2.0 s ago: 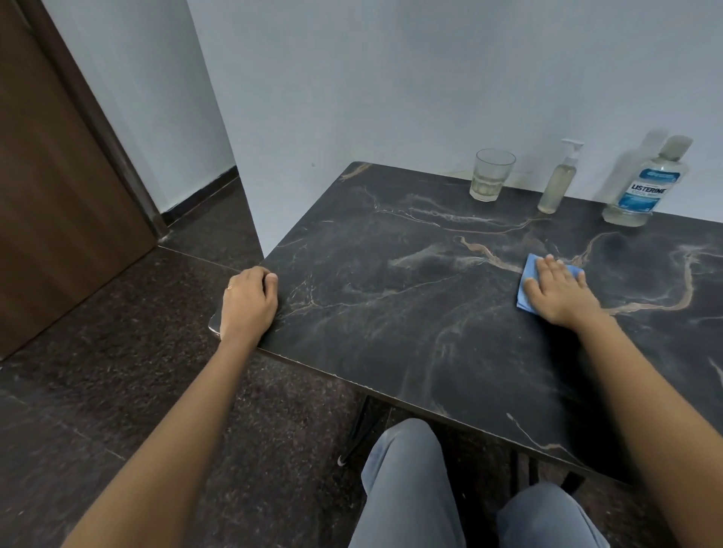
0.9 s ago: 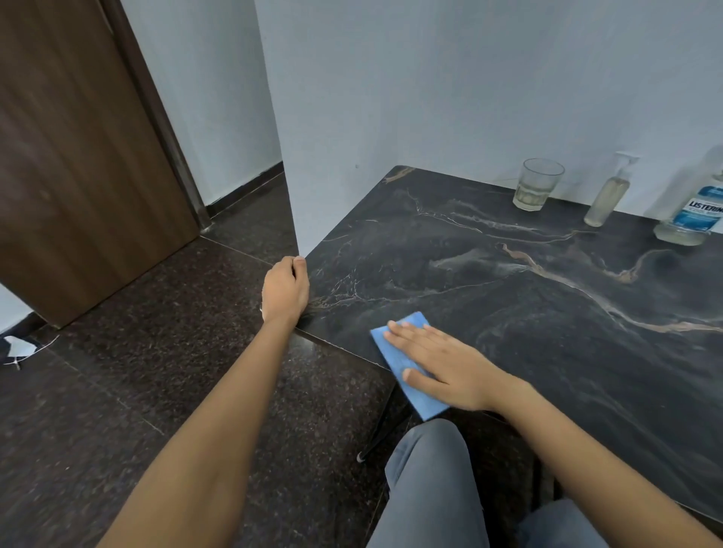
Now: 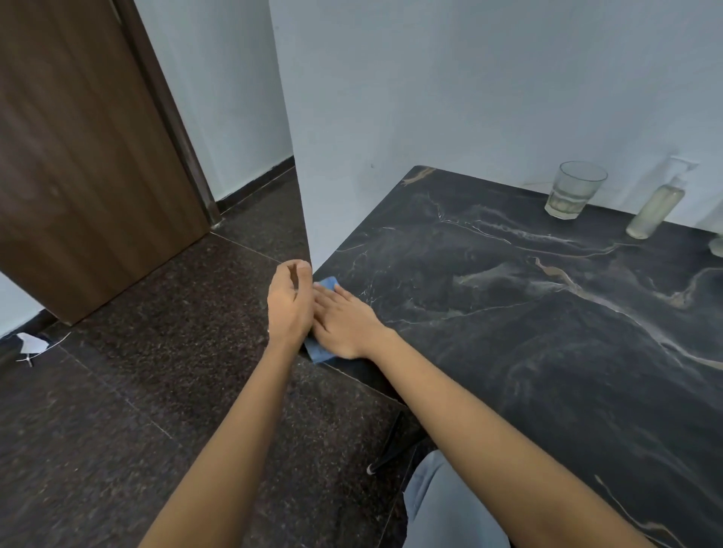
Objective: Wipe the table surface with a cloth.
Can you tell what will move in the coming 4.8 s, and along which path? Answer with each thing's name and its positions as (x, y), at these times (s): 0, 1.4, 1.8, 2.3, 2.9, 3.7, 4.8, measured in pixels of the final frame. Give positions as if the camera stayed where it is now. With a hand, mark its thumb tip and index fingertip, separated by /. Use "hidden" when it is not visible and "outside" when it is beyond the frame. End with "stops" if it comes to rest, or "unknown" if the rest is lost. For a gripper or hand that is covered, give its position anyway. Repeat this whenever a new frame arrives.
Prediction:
blue cleaning cloth: (323, 320) (399, 324) (473, 246) (396, 229) (415, 324) (330, 340) (334, 335)
left hand: (307, 264)/(308, 267) (359, 264)/(347, 270) (357, 261)/(348, 269) (358, 257)/(336, 237) (341, 252)/(340, 251) (274, 256)/(291, 257) (297, 254)/(306, 259)
right hand: (311, 311)/(303, 284) (387, 314)/(388, 285) (467, 239)/(476, 225) (386, 225)/(393, 209) (410, 328)/(394, 297) (321, 346)/(308, 312) (336, 329)/(317, 302)

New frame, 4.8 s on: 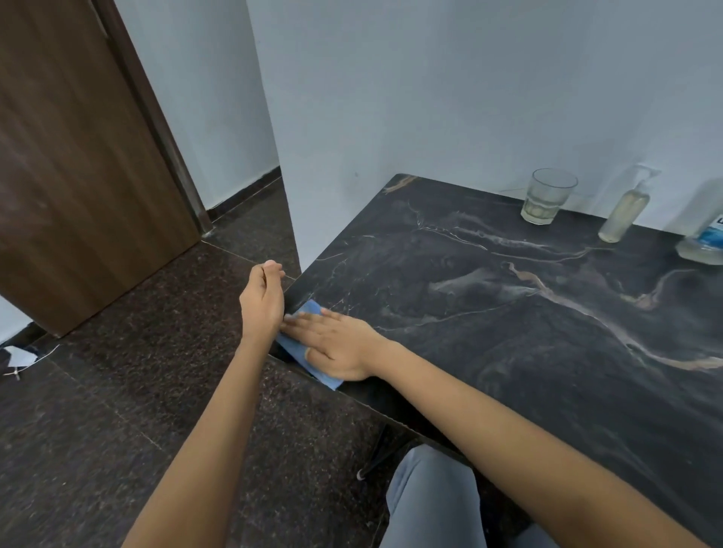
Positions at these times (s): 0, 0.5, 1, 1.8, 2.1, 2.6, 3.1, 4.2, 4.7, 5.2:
blue cleaning cloth: (311, 343) (520, 273) (644, 360) (408, 248) (492, 247) (706, 333) (550, 441) (541, 451) (657, 399) (464, 368)
left hand: (272, 265)/(283, 269) (402, 273)/(394, 278) (446, 289)/(434, 291) (423, 274)/(411, 268) (423, 279)/(415, 274) (437, 285)/(431, 287) (445, 304)/(440, 310) (425, 314)/(430, 320) (419, 313)/(426, 319) (421, 305)/(420, 310)
right hand: (312, 338)/(294, 312) (511, 269)/(513, 250) (620, 353)/(626, 329) (405, 255)/(401, 234) (484, 243)/(487, 227) (706, 333)/(713, 317) (538, 440)/(537, 390) (513, 441)/(516, 388) (651, 390)/(659, 363) (449, 366)/(447, 329)

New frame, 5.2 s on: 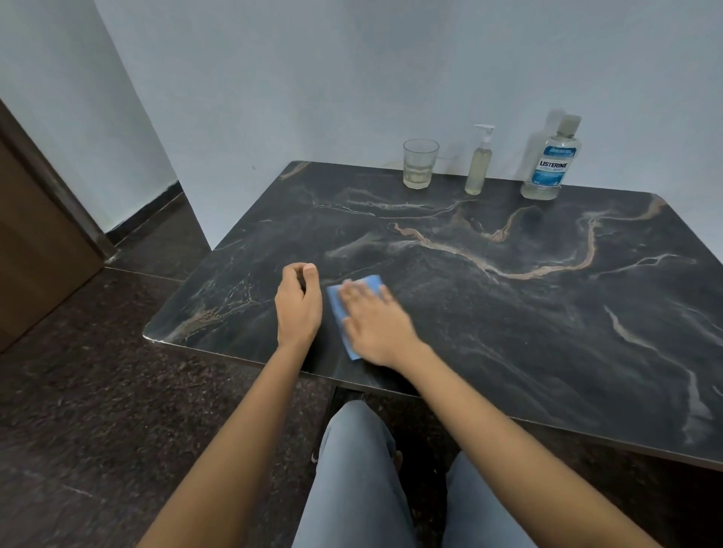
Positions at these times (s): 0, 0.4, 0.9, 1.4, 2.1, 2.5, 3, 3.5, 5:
blue cleaning cloth: (358, 314) (362, 257) (362, 248) (302, 250) (360, 237) (464, 258) (373, 347) (692, 374) outside
left hand: (309, 266)/(312, 272) (312, 267)/(307, 267) (319, 265)/(298, 260) (314, 265)/(302, 263) (319, 269)/(303, 264) (326, 270)/(311, 265) (334, 274)/(329, 277) (424, 282)/(409, 279) (448, 259)/(436, 264)
right hand: (344, 314)/(339, 285) (369, 252)/(366, 232) (355, 247)/(351, 228) (301, 265)/(292, 245) (353, 235)/(351, 218) (452, 257)/(461, 241) (380, 343)/(373, 310) (675, 367)/(682, 341) (706, 306)/(722, 292)

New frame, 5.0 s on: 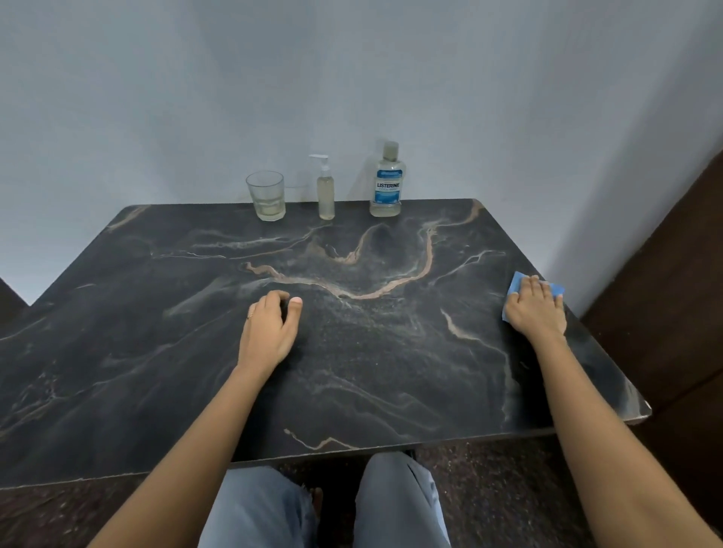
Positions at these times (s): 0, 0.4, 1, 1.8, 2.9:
blue cleaning cloth: (531, 298) (394, 259) (139, 302) (174, 381) (175, 188)
left hand: (293, 295)/(287, 300) (244, 278)/(248, 284) (69, 298)/(84, 306) (26, 321)/(53, 333) (169, 258)/(168, 266)
right hand: (510, 291)/(521, 276) (373, 258)/(383, 243) (112, 325)/(118, 296) (206, 380)/(143, 382) (194, 180)/(184, 178)

